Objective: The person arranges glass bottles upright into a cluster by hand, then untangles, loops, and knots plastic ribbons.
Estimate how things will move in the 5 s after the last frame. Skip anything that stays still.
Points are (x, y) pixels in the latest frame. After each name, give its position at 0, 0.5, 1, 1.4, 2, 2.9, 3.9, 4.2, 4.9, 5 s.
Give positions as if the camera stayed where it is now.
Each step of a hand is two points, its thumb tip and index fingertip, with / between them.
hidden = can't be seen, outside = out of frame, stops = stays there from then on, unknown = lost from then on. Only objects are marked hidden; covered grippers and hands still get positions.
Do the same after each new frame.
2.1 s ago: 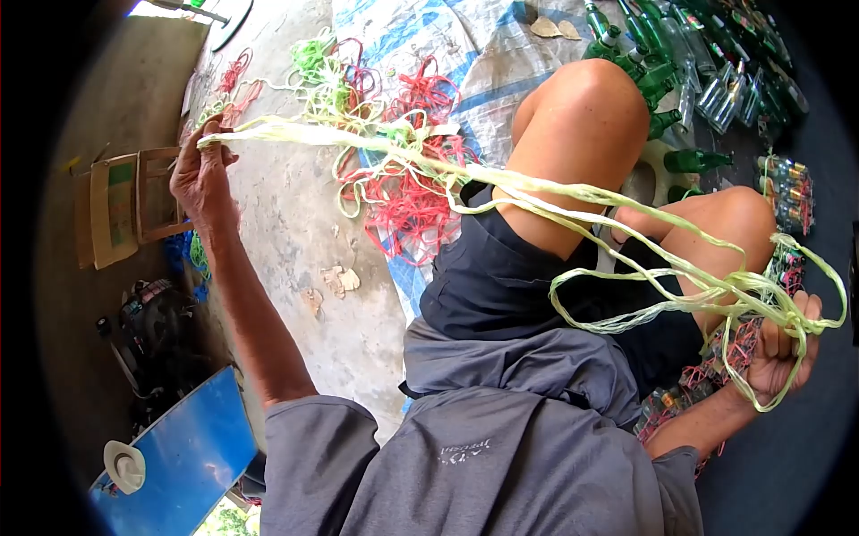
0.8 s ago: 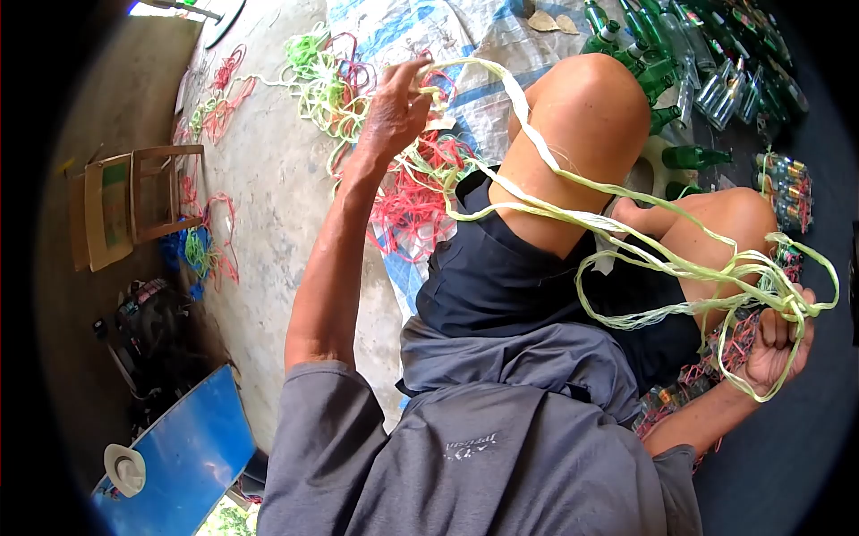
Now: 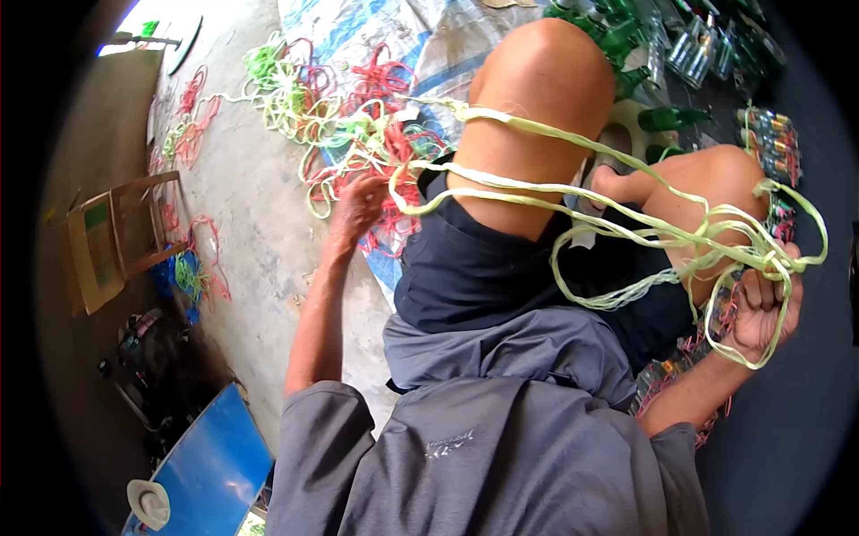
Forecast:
pale yellow-green plastic ribbon: (651, 225) (671, 239) (737, 252) (757, 267) (710, 273) (711, 262) (676, 264) (684, 258) (678, 256) (677, 263)
left hand: (386, 185)/(388, 182) (368, 167)/(364, 145) (683, 271)/(716, 241) (738, 260)/(731, 232) (711, 247)/(707, 236) (682, 236)/(691, 226) (661, 253)/(674, 251) (676, 267)/(674, 264) (656, 248)/(656, 245) (654, 248)/(653, 244)
right hand: (792, 272)/(791, 273) (789, 274)/(785, 244) (789, 270)/(788, 253) (782, 281)/(780, 261) (770, 279)/(759, 262) (751, 308)/(734, 295) (687, 286)/(693, 287) (707, 268)/(702, 266) (747, 252)/(736, 237) (754, 253)/(746, 237)

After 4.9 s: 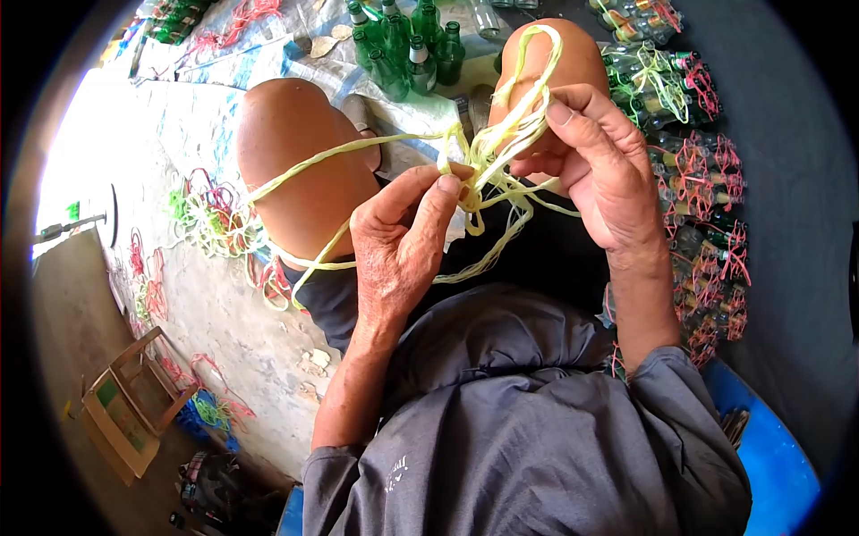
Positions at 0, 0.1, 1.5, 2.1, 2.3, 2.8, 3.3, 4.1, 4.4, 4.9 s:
pale yellow-green plastic ribbon: (479, 174) (484, 181) (497, 184) (525, 183) (550, 131) (529, 187) (528, 189) (512, 185) (488, 180) (491, 165)
left hand: (452, 183)/(463, 179) (449, 185)/(459, 180) (441, 194)/(444, 190) (520, 144)/(504, 90) (567, 137)/(550, 107) (539, 123)/(535, 107) (534, 110)/(528, 96) (516, 90)/(519, 86) (506, 91)/(508, 84) (495, 91)/(507, 95)
right hand: (560, 106)/(535, 104) (575, 100)/(550, 94) (633, 91)/(620, 86) (625, 99)/(604, 88) (627, 105)/(610, 101) (612, 113)/(594, 110) (600, 124)/(572, 110) (560, 213)/(560, 198) (506, 189)/(513, 152) (517, 131)/(500, 100)

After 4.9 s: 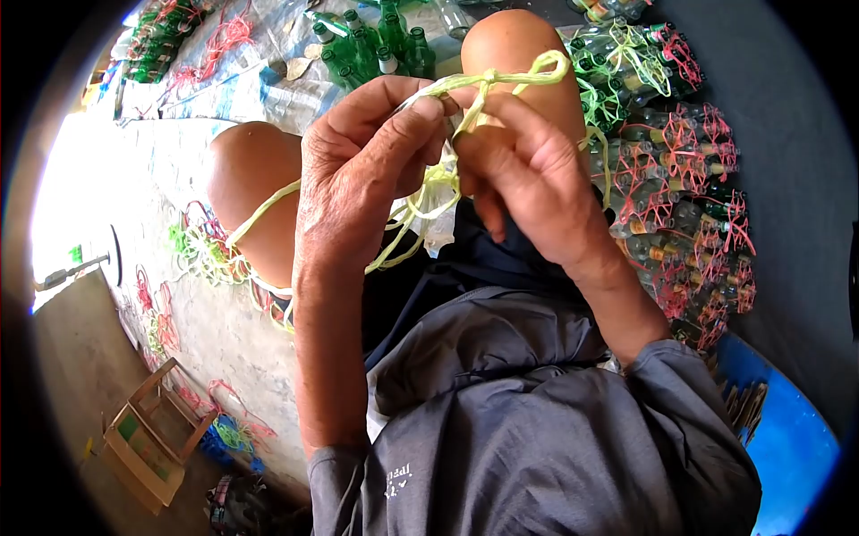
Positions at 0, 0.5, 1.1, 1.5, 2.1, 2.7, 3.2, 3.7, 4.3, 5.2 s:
pale yellow-green plastic ribbon: (443, 174) (456, 198) (470, 198) (497, 201) (502, 199) (479, 197) (457, 203) (459, 201) (446, 212) (458, 222)
left hand: (432, 101)/(448, 102) (413, 102)/(424, 97) (420, 120)/(430, 106) (491, 149)/(485, 119) (502, 155)/(494, 147) (362, 155)/(372, 150) (244, 160)/(254, 134) (215, 110)/(244, 72) unknown
right hand: (463, 136)/(448, 106) (548, 135)/(519, 150) (585, 109)/(554, 134) (575, 112)/(534, 125) (545, 123)/(510, 132) (594, 111)/(570, 112) (621, 115)/(619, 124) (652, 115)/(649, 132) (605, 151)/(589, 140) (619, 153)/(618, 120)

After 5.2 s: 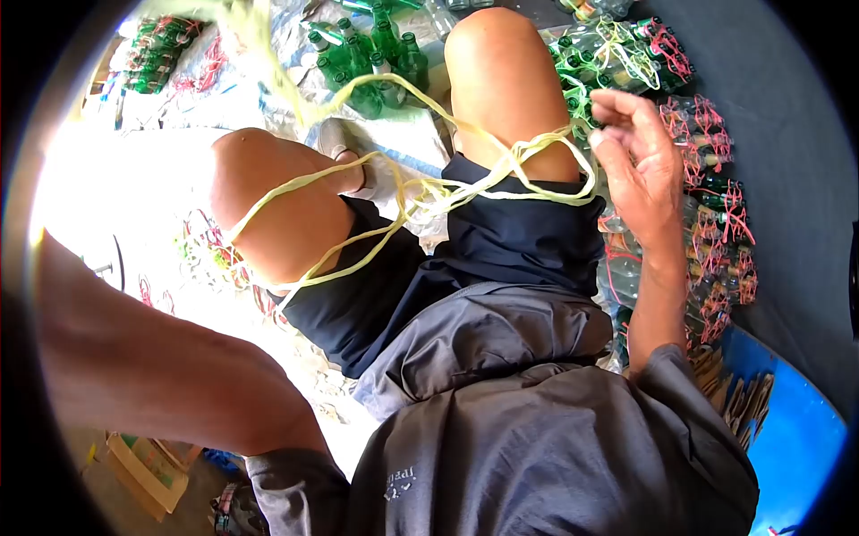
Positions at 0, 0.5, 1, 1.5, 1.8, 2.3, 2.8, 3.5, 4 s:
pale yellow-green plastic ribbon: (436, 190) (433, 224) (395, 224) (371, 190) (439, 172) (464, 190) (411, 197) (364, 198) (397, 206)
left hand: (67, 268)/(78, 232) (95, 214)/(138, 161) (249, 140)/(319, 106) (81, 144)/(165, 84) outside (497, 68)/(503, 77) (154, 118)/(161, 68) (179, 131)/(203, 123) (436, 133)/(432, 100)
right hand: (600, 133)/(597, 102) (420, 61)/(436, 12) (478, 51)/(457, 43) (385, 178)/(366, 186) (540, 148)/(517, 179) (519, 19)/(494, 29) (523, 99)/(505, 116) (480, 75)/(477, 96) outside/(378, 16)

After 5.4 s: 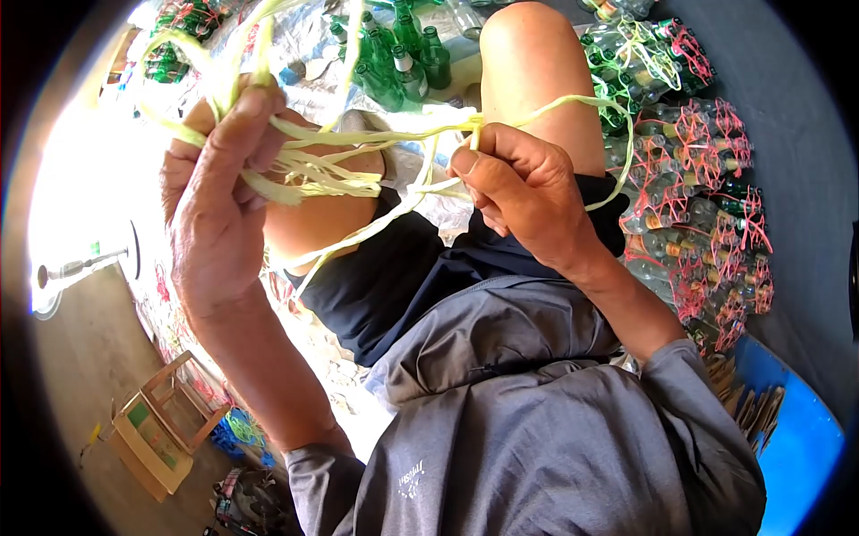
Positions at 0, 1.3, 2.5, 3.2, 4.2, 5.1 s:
pale yellow-green plastic ribbon: (376, 141) (412, 182) (446, 173) (419, 160) (333, 159) (316, 169)
left hand: (239, 100)/(267, 83) (67, 268)/(69, 242) (440, 209)/(426, 190) (400, 185)/(390, 182) (149, 153)/(183, 111) (182, 172)/(196, 136)
right hand: (460, 156)/(451, 174) (518, 154)/(509, 181) (513, 156)/(506, 181) (510, 159)/(503, 184) (519, 157)/(507, 188) (532, 151)/(503, 161)

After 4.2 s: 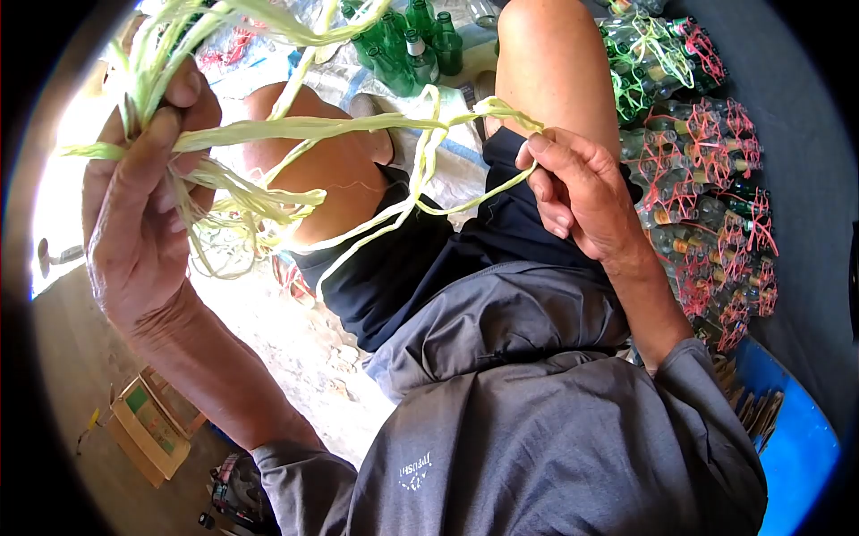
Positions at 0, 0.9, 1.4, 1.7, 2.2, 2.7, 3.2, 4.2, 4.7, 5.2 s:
pale yellow-green plastic ribbon: (349, 127) (330, 137) (388, 133) (435, 155) (444, 156) (442, 159) (448, 152) (459, 161) (464, 159) (525, 164)
left hand: (154, 116)/(192, 76) (188, 137)/(204, 102) (295, 162)/(316, 113) (364, 179)/(366, 161) (383, 169)/(387, 158) (388, 164)/(387, 156) (417, 173)/(416, 155) (447, 156)/(443, 144) (380, 134)/(387, 137) (371, 129)/(382, 142)
right hand: (538, 138)/(524, 170) (552, 132)/(522, 141) (554, 144)/(496, 124) (532, 152)/(487, 116) (478, 170)/(460, 133) (469, 168)/(463, 139) (438, 199)/(441, 129) (454, 181)/(463, 177) (518, 181)/(514, 173) (651, 126)/(628, 122)

